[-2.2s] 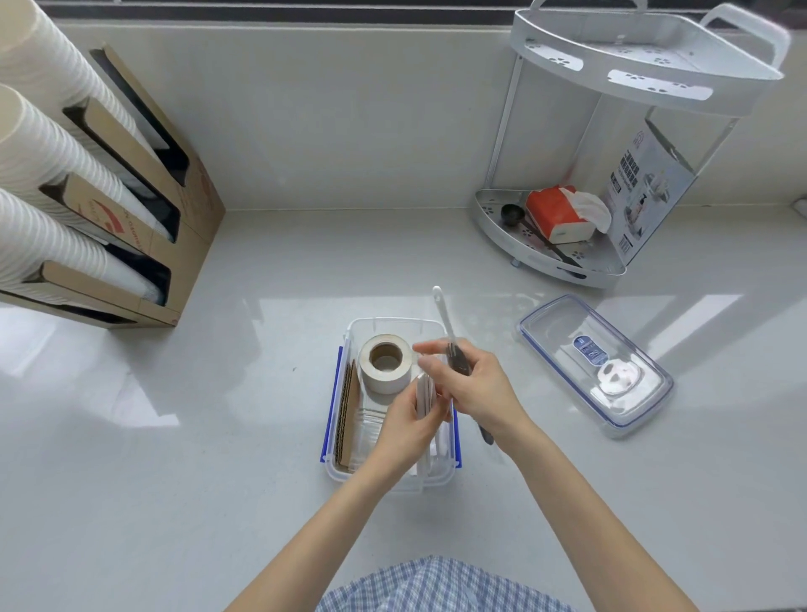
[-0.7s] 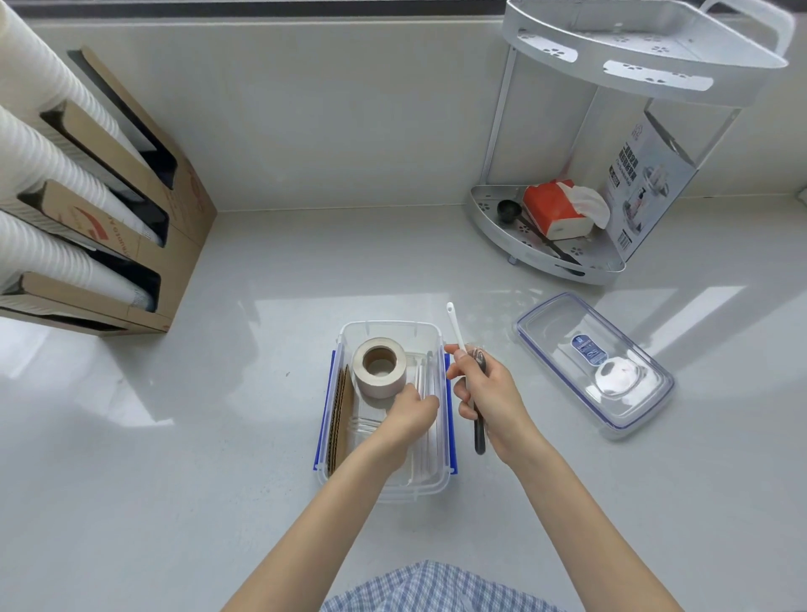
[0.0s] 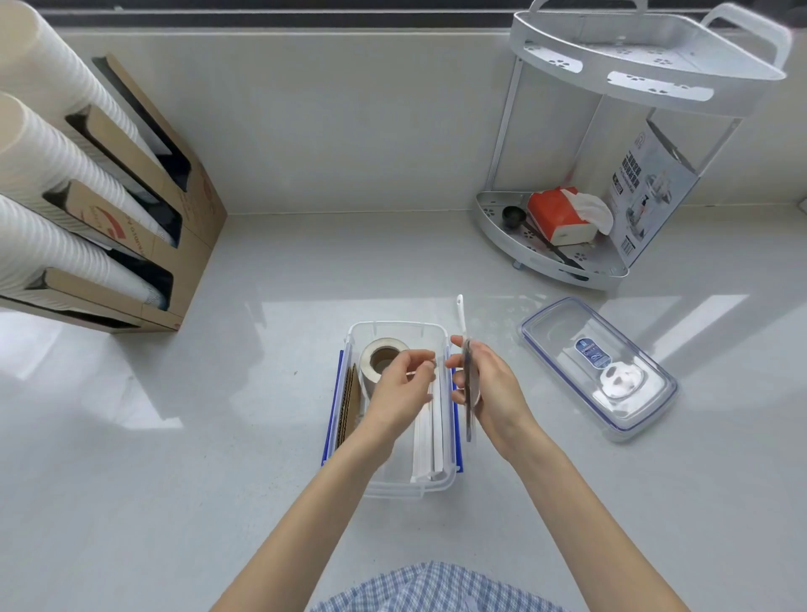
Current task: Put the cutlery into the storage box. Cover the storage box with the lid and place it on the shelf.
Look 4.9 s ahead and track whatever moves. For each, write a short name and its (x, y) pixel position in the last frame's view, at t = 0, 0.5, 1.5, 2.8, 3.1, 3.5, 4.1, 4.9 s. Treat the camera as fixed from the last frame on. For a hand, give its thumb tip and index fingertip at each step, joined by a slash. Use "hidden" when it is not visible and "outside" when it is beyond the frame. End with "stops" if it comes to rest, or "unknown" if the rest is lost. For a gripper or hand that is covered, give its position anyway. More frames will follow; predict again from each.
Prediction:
black plastic fork: (468, 389) (420, 387) (416, 386) (414, 429) (412, 428) (413, 421) stops
white plastic knife: (465, 341) (438, 358) (429, 379) (421, 403) (420, 402) (425, 414) stops
clear lid with blue rim: (598, 365) (598, 365) (598, 365) (598, 365) (598, 365) (598, 365) (598, 365) (577, 367)
left hand: (430, 361)/(440, 352) (406, 370)/(414, 364) (409, 369)/(415, 363) (414, 402)/(421, 414) (411, 381)/(431, 406) (412, 367)/(416, 377) (513, 354)/(515, 357) (544, 369)/(548, 369)
right hand: (467, 343)/(443, 337) (439, 363)/(417, 351) (415, 367)/(422, 387) (435, 410)/(425, 399) (430, 416)/(421, 417) (440, 384)/(423, 390) (566, 358)/(550, 351) (596, 374)/(617, 363)

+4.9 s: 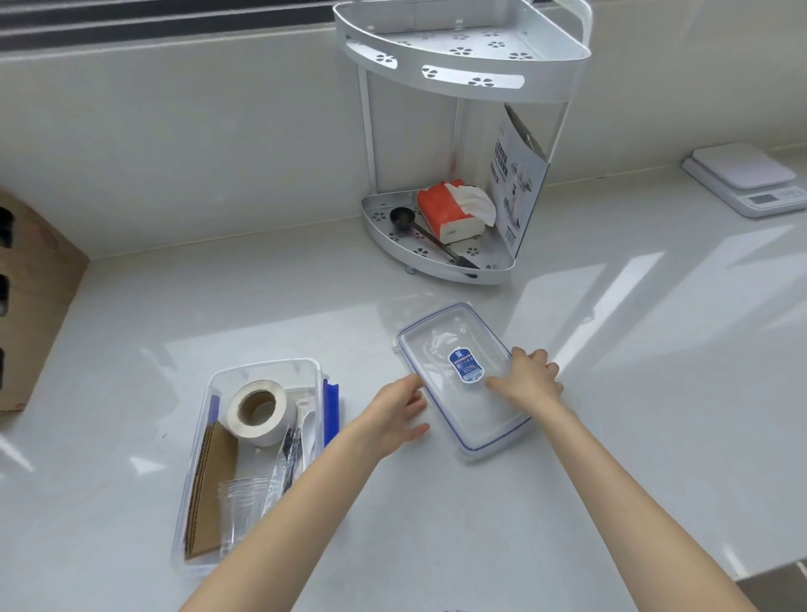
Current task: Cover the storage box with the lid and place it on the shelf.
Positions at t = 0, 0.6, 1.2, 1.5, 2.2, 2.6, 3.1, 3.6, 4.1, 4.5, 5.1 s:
clear lid with blue rim: (465, 375) (368, 337) (261, 444) (259, 450) (258, 456) (263, 453) (263, 450) (258, 450) (257, 446) (255, 443) (250, 419)
clear storage box with blue latches: (256, 462) (256, 462) (256, 462) (256, 462) (256, 462) (256, 462) (256, 462) (253, 468) (255, 463) (252, 461) (249, 443)
left hand: (425, 387)/(425, 388) (310, 358)/(300, 328) (195, 469)/(190, 429) (192, 474)/(193, 434) (195, 475)/(188, 435) (200, 476)/(191, 444) (206, 468)/(202, 460) (198, 477)/(201, 458) (191, 471)/(183, 441) (196, 467)/(189, 439) (198, 449)/(218, 451)
right hand: (487, 378)/(511, 361) (409, 348)/(426, 329) (314, 453)/(318, 443) (306, 461)/(316, 437) (299, 470)/(322, 436) (302, 476)/(324, 457) (305, 462)/(329, 421) (306, 455)/(331, 414) (307, 449)/(332, 408) (297, 450)/(323, 408) (298, 432)/(299, 425)

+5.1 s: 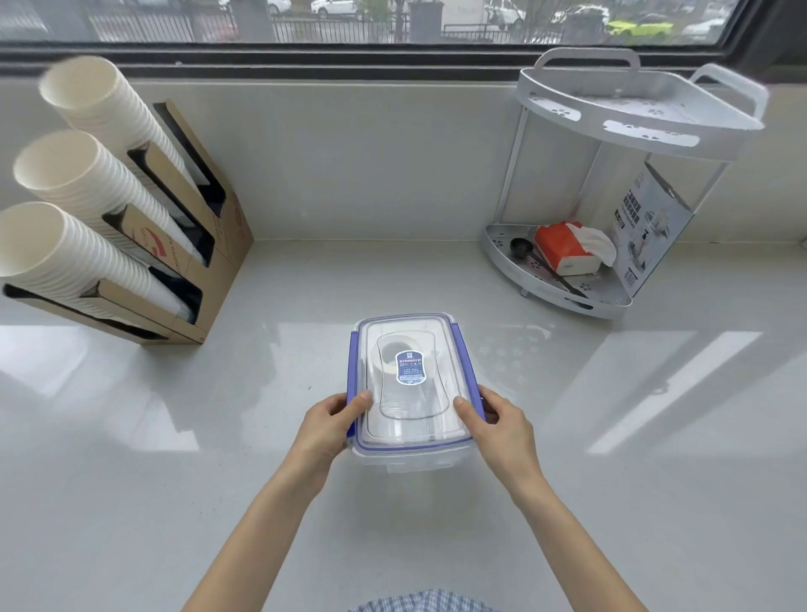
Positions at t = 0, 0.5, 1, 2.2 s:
clear lid with blue rim: (410, 380) (462, 219) (593, 14) (654, 46)
clear storage box with blue latches: (410, 397) (461, 249) (581, 72) (642, 80)
left hand: (371, 392)/(377, 401) (420, 242)/(421, 249) (551, 53)/(549, 66) (650, 70)/(637, 81)
right hand: (457, 395)/(454, 392) (534, 218)/(526, 209) (692, 6)/(672, 13) (724, 30)/(707, 39)

